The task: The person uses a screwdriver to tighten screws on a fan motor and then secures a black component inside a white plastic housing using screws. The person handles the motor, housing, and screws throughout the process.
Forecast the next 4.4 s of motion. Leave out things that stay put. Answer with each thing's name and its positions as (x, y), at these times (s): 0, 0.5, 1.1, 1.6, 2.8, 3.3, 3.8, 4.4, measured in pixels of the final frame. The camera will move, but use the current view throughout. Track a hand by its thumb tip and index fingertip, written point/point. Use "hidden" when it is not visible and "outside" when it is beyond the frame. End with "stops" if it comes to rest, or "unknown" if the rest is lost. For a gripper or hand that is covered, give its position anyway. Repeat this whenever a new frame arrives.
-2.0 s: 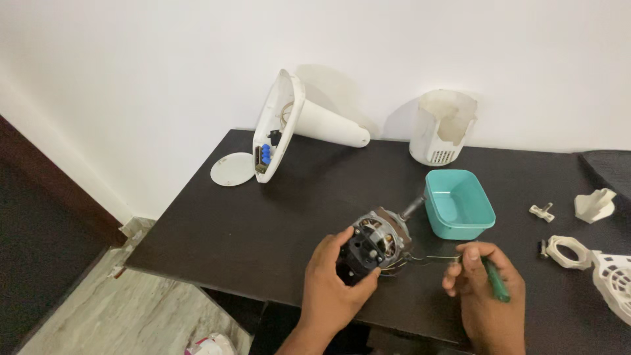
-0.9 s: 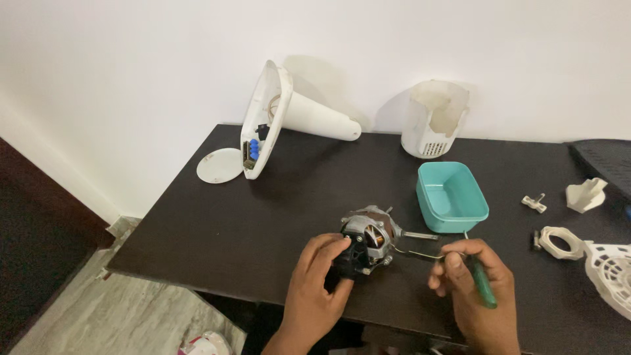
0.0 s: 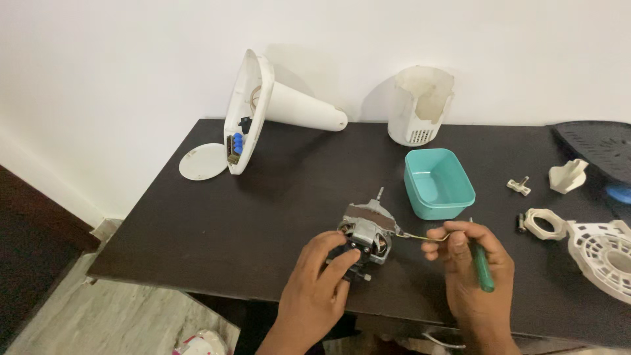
metal fan motor with black gearbox: (367, 235) (368, 242) (373, 242) (375, 243) (351, 217) (351, 212) (332, 197) (326, 202)
green-handled screwdriver: (480, 260) (470, 259) (460, 258) (456, 255) (490, 263) (461, 268) (423, 269) (449, 216)
bent metal link arm with hooked end: (422, 238) (410, 235) (403, 230) (407, 226) (425, 215) (410, 219) (368, 244) (399, 177)
left hand: (345, 280)/(355, 252) (359, 287)/(352, 243) (376, 305)/(344, 213) (370, 302)/(362, 201) (368, 266)/(322, 185) (357, 251)/(322, 190) (314, 199)/(314, 197) (301, 194)/(309, 208)
right hand: (456, 235)/(445, 226) (442, 234)/(433, 229) (432, 236)/(425, 235) (432, 236)/(426, 235) (460, 234)/(450, 230) (422, 247)/(421, 241) (388, 257)/(394, 244) (424, 193)/(416, 193)

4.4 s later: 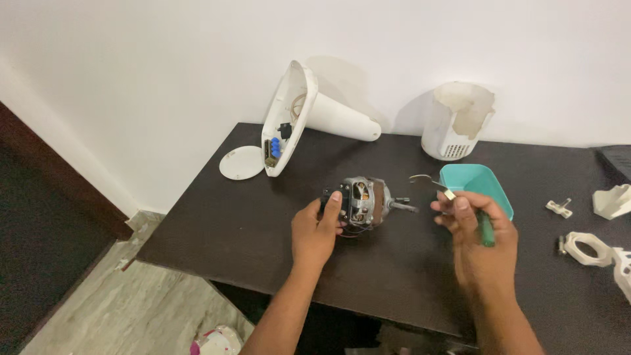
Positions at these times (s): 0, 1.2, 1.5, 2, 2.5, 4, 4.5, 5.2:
metal fan motor with black gearbox: (360, 204) (360, 205) (361, 208) (368, 211) (371, 211) (371, 210) (371, 206) (376, 202)
green-handled screwdriver: (484, 224) (476, 234) (487, 238) (492, 232) (507, 239) (490, 235) (501, 239) (445, 255)
bent metal link arm with hooked end: (435, 183) (412, 207) (420, 213) (443, 196) (429, 204) (441, 185) (445, 190) (401, 227)
left hand: (337, 194)/(342, 209) (333, 194)/(342, 215) (334, 197)/(343, 212) (342, 204)/(338, 224) (345, 206)/(344, 208) (345, 208)/(341, 200) (350, 205)/(343, 206) (358, 206)/(347, 215)
right hand: (460, 200)/(452, 200) (449, 215)/(444, 220) (452, 220)/(451, 215) (469, 209)/(468, 204) (472, 213)/(470, 210) (462, 211)/(459, 206) (470, 215)/(464, 213) (406, 241)/(412, 231)

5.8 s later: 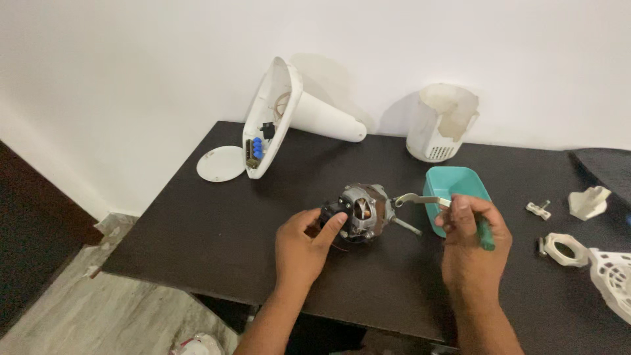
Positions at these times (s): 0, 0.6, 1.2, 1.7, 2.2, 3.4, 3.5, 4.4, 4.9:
green-handled screwdriver: (483, 229) (490, 243) (499, 241) (493, 236) (492, 248) (429, 284) (411, 282) (370, 261) (372, 259)
bent metal link arm with hooked end: (422, 199) (433, 223) (445, 219) (443, 218) (437, 215) (401, 268) (384, 254) hidden hidden
right hand: (463, 200)/(452, 202) (469, 211)/(465, 210) (481, 215)/(480, 214) (478, 208)/(477, 213) (483, 214)/(476, 219) (403, 262)/(405, 249) (379, 263)/(390, 246) (355, 239)/(354, 237) (347, 241)/(351, 239)

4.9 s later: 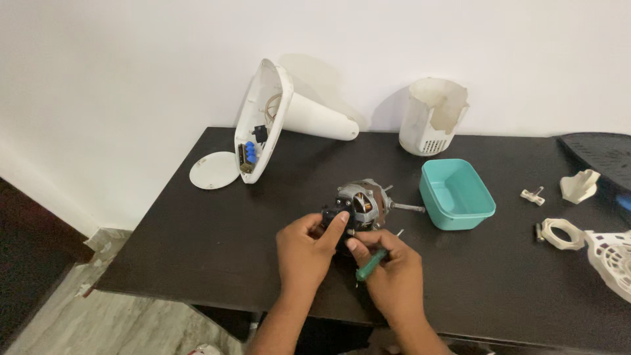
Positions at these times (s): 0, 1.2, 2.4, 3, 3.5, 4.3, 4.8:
metal fan motor with black gearbox: (360, 205) (372, 213) (389, 232) (384, 235) (385, 238) (379, 241) (379, 240)
green-handled screwdriver: (377, 258) (436, 279) (440, 272) (431, 277) (451, 278) (424, 260) (407, 256)
bent metal link arm with hooked end: hidden (401, 247) (412, 253) (403, 256) (409, 254) (402, 223) (397, 203)
left hand: (345, 215)/(332, 237) (358, 231)/(346, 209) (402, 269)/(390, 216) (390, 267)/(379, 224) (389, 266)/(380, 226) (384, 270)/(377, 231) (387, 272)/(381, 227)
right hand: (351, 243)/(354, 240) (401, 258)/(407, 257) (409, 259)/(411, 251) (398, 263)/(403, 253) (426, 267)/(422, 247) (419, 258)/(394, 245) (405, 260)/(387, 246)

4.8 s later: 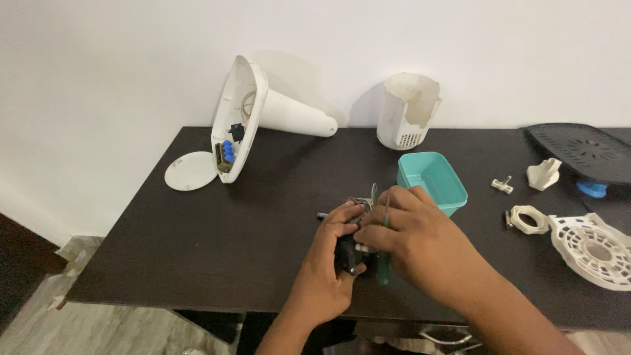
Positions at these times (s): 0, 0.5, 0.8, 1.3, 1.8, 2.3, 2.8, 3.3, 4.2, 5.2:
metal fan motor with black gearbox: (357, 235) (361, 232) (366, 233) (366, 231) (370, 232) (369, 234) (373, 233) (377, 235) (369, 230) (372, 230)
green-handled screwdriver: (385, 248) (412, 251) (428, 266) (396, 281) (411, 281) (407, 269) (400, 287) (422, 293) (397, 286) (397, 280)
bent metal link arm with hooked end: (374, 197) (366, 248) (362, 277) (371, 257) (381, 251) (380, 235) (373, 224) (390, 235) (369, 254) (376, 236)
left hand: (366, 266)/(358, 222) (366, 264)/(358, 228) (359, 264)/(357, 230) (363, 261)/(357, 228) (368, 265)/(359, 228) (365, 268)/(362, 232) (360, 278)/(366, 228) (368, 275)/(381, 246) (333, 248)/(329, 224) (367, 254)/(335, 229)
right hand: (383, 253)/(365, 240) (380, 241)/(386, 219) (397, 250)/(404, 240) (373, 266)/(379, 254) (391, 261)/(396, 246) (378, 248)/(387, 233) (375, 263)/(378, 249) (387, 270)/(406, 251) (368, 264)/(378, 257) (368, 266)/(381, 250)

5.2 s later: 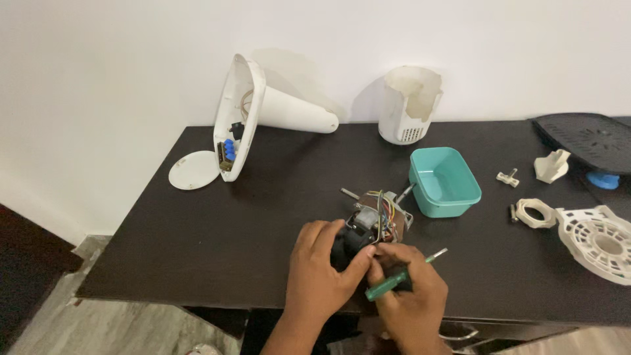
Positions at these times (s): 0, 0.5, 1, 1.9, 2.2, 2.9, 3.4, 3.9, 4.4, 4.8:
green-handled screwdriver: (400, 277) (404, 279) (408, 282) (398, 279) (400, 280) (397, 287) (396, 290) (399, 287) (457, 291) outside
bent metal link arm with hooked end: (379, 233) (382, 230) (388, 239) (360, 280) (365, 283) (376, 264) (377, 271) (369, 310) hidden hidden
left hand: (369, 251)/(337, 226) (371, 249)/(337, 233) (373, 247)/(343, 240) (366, 243)/(343, 239) (366, 242)/(342, 240) (367, 245)/(343, 239) (372, 251)/(347, 241) (372, 250)/(350, 242) (357, 235)/(343, 240) (351, 234)/(339, 234)
right hand: (370, 263)/(383, 247) (374, 261)/(385, 246) (378, 260)/(389, 252) (371, 261)/(379, 248) (375, 260)/(381, 246) (373, 275)/(379, 259) (376, 271)/(384, 261) (374, 269)/(377, 268) (428, 265)/(434, 263) outside

